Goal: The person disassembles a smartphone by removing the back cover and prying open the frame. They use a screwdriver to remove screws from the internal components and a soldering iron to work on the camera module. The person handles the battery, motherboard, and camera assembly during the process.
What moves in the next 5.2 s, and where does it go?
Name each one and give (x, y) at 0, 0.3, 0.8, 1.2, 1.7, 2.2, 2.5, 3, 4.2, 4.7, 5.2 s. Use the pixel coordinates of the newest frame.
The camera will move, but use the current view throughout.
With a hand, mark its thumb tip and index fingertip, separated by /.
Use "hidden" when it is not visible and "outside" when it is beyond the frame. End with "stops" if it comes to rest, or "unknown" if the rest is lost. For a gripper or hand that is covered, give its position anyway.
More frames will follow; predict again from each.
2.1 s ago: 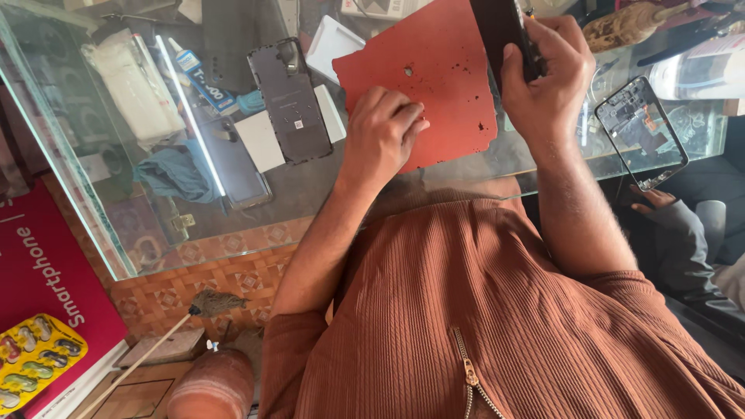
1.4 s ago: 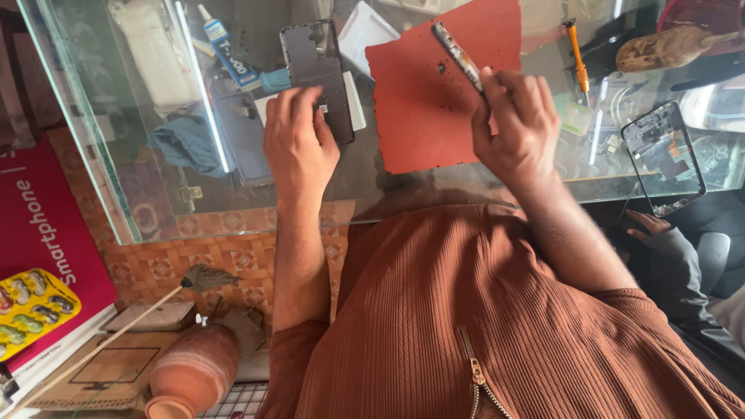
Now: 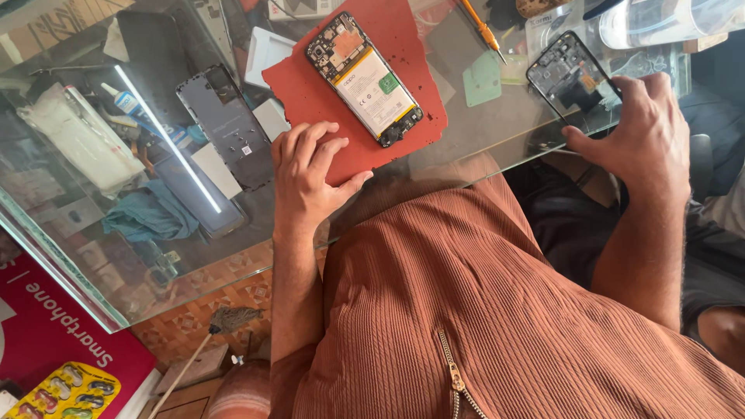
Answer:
black phone mid-frame with camera cover: (576, 86) (570, 65) (319, 122) (301, 134) (291, 157) (267, 213) (272, 202) (366, 127) (353, 131) stops
blue rotary tool with metal tip: (199, 140) (199, 140) (199, 140) (199, 140) (199, 140) (199, 140) (199, 140) (199, 140) (213, 144) (210, 182) (238, 332)
left hand: (365, 174)/(341, 144) (378, 172)/(348, 139) (321, 123)/(322, 108) (266, 126)/(291, 118) (254, 159)/(284, 143) (229, 212)/(260, 187) (233, 200)/(259, 179) (299, 179)/(284, 167) (234, 140)/(212, 133) (224, 197)/(194, 193) (250, 349)/(254, 333)
right hand: (577, 136)/(623, 90) (556, 130)/(597, 84) (455, 111)/(449, 104) (544, 94)/(546, 94) (448, 102)/(454, 90) (243, 121)/(225, 122) (322, 127)/(296, 118) (403, 118)/(394, 104) (439, 76)/(436, 77) (437, 81)/(428, 85) (389, 119)/(384, 122)

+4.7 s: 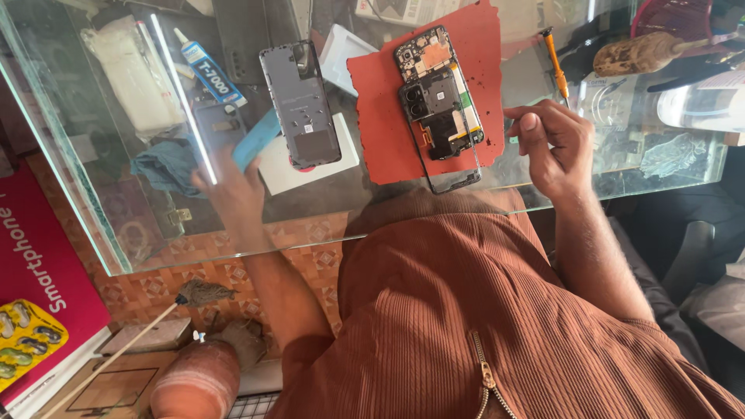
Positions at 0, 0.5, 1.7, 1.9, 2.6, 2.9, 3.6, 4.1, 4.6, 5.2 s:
black phone mid-frame with camera cover: (440, 132) (440, 132) (440, 132) (440, 132) (419, 128) (416, 151) (410, 154) (408, 155) (413, 154) (419, 152)
blue rotary tool with metal tip: (257, 139) (224, 297) (453, 152) (515, 128) (488, 147) stops
left hand: (257, 158)/(231, 144) (227, 319)/(233, 304) (417, 186)/(404, 166) (424, 116)/(388, 86) (406, 101)/(400, 86) (412, 108)/(411, 79) (412, 116)/(414, 90) (411, 120)/(414, 100) (412, 120)/(412, 96) (408, 119)/(410, 103)
right hand: (526, 111)/(510, 112) (472, 131)/(461, 133) (439, 149)/(454, 95) (490, 122)/(496, 94) (476, 163)/(486, 106) (477, 161)/(483, 106) (485, 157)/(493, 106) stops

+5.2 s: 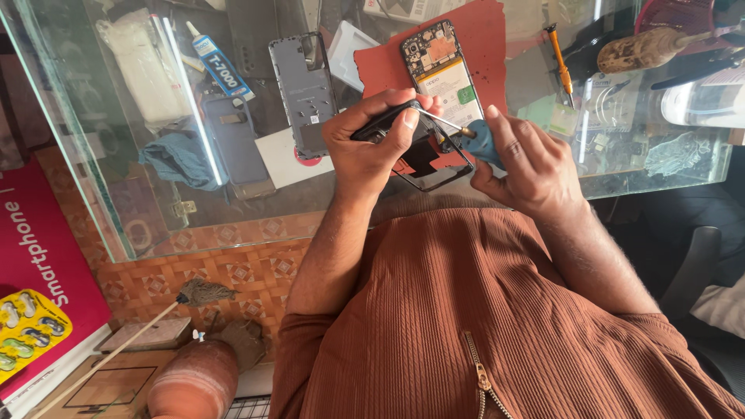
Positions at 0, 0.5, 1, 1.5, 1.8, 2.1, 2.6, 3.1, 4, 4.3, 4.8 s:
black phone mid-frame with camera cover: (419, 143) (421, 142) (423, 141) (423, 140) (423, 140) (422, 141) (403, 138) (399, 147) stops
blue rotary tool with metal tip: (484, 142) (484, 142) (484, 143) (485, 141) (484, 142) (487, 140) (506, 127) (513, 117) stops
left hand: (409, 112)/(412, 95) (409, 113)/(410, 96) (409, 114)/(409, 94) (422, 116)/(413, 93) (419, 114)/(409, 94) (419, 112)/(410, 94) (427, 108)/(424, 87) (436, 118)/(430, 99) (440, 117)/(435, 98) stops
right hand: (485, 154)/(495, 104) (483, 153)/(498, 103) (480, 157)/(496, 106) (483, 153)/(498, 102) (485, 154)/(498, 104) (486, 149)/(501, 99) (500, 138)/(514, 90) (512, 127)/(516, 78) (509, 127)/(516, 78) stops

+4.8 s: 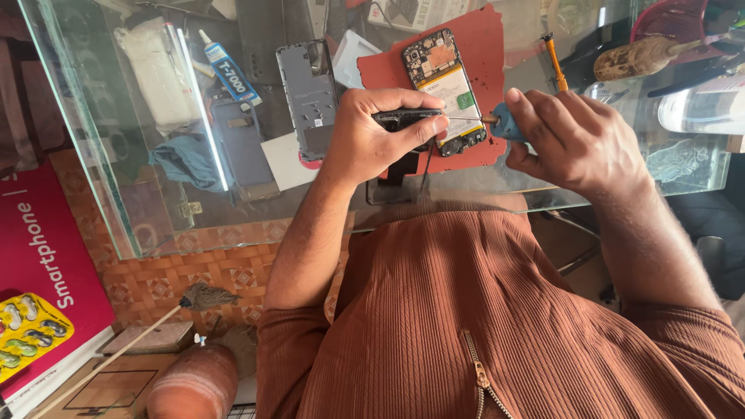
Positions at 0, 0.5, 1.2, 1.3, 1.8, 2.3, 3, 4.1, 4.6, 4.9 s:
blue rotary tool with metal tip: (508, 123) (502, 125) (502, 126) (501, 126) (500, 126) (497, 126) (497, 126) (488, 132) (484, 134) (482, 136)
left hand: (441, 122)/(439, 106) (446, 122)/(445, 106) (450, 124)/(448, 106) (450, 124)/(448, 107) (450, 125)/(449, 109) (452, 124)/(453, 108) (454, 125)/(453, 107) stops
right hand: (505, 135)/(513, 88) (504, 139)/(505, 93) (501, 146)/(507, 93) (501, 147)/(506, 94) (498, 147)/(505, 95) (500, 141)/(500, 94) (501, 138)/(499, 91) (491, 146)/(494, 96) (489, 144)/(490, 99) (487, 148)/(491, 103)

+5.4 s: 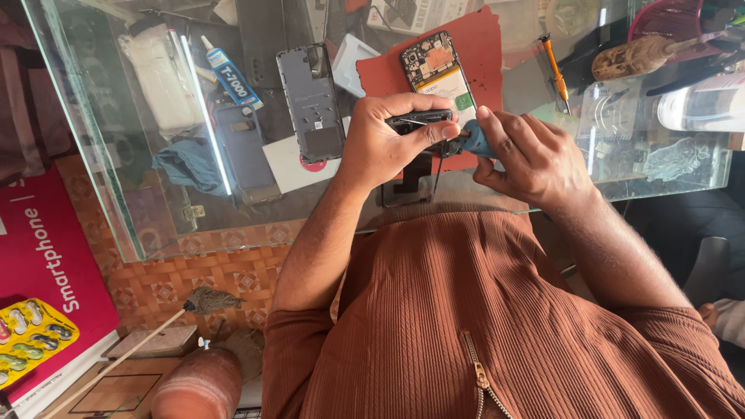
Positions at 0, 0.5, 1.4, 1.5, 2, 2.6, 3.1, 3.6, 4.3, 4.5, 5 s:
black phone mid-frame with camera cover: (414, 155) (415, 155) (413, 128) (415, 120) (411, 91) (436, 140) (351, 95) (353, 91) (349, 83) (348, 82) (341, 85)
blue rotary tool with metal tip: (477, 139) (480, 138) (507, 125) (525, 124) (509, 152) (539, 115) (494, 177) (479, 174) (488, 171) stops
left hand: (455, 130)/(450, 106) (454, 132)/(446, 106) (405, 92)/(404, 45) (345, 76)/(381, 40) (367, 105)/(364, 58) (439, 146)/(429, 98) (417, 130)/(359, 86) (424, 128)/(373, 96) (418, 124)/(358, 92) (417, 121)/(353, 84) (422, 119)/(370, 74)
right hand: (485, 149)/(484, 105) (485, 149)/(490, 102) (504, 142)/(515, 83) (515, 138)/(530, 81) (520, 148)/(481, 121) (545, 126)/(535, 61) (490, 197)/(497, 142) (475, 188)/(486, 137) stops

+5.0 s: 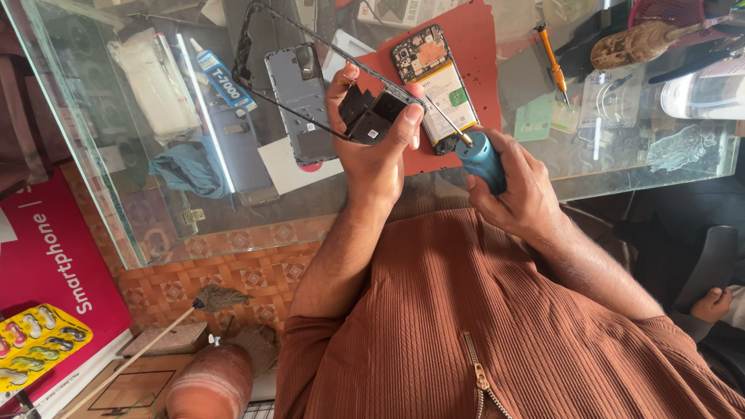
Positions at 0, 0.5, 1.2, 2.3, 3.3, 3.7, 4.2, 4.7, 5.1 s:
black phone mid-frame with camera cover: (329, 81) (330, 83) (324, 82) (324, 82) (315, 87) (372, 103) (422, 149) (400, 149) (407, 140)
blue rotary tool with metal tip: (481, 161) (478, 162) (481, 162) (480, 166) (479, 169) (480, 135) (540, 93) (482, 96) (506, 102)
left hand: (414, 113)/(359, 69) (421, 118)/(366, 73) (420, 120)/(364, 74) (421, 123)/(369, 85) (364, 110)/(348, 69) (419, 131)/(365, 68) (249, 120)/(296, 91) (411, 110)/(418, 76) (418, 88)/(429, 71)
right hand: (475, 177)/(483, 127) (474, 180)/(484, 127) (477, 178)/(489, 125) (476, 183)/(484, 129) (472, 189)/(475, 135) (445, 138)/(464, 107) (504, 130)/(512, 84) (473, 118)/(477, 65) (500, 124)/(511, 54)

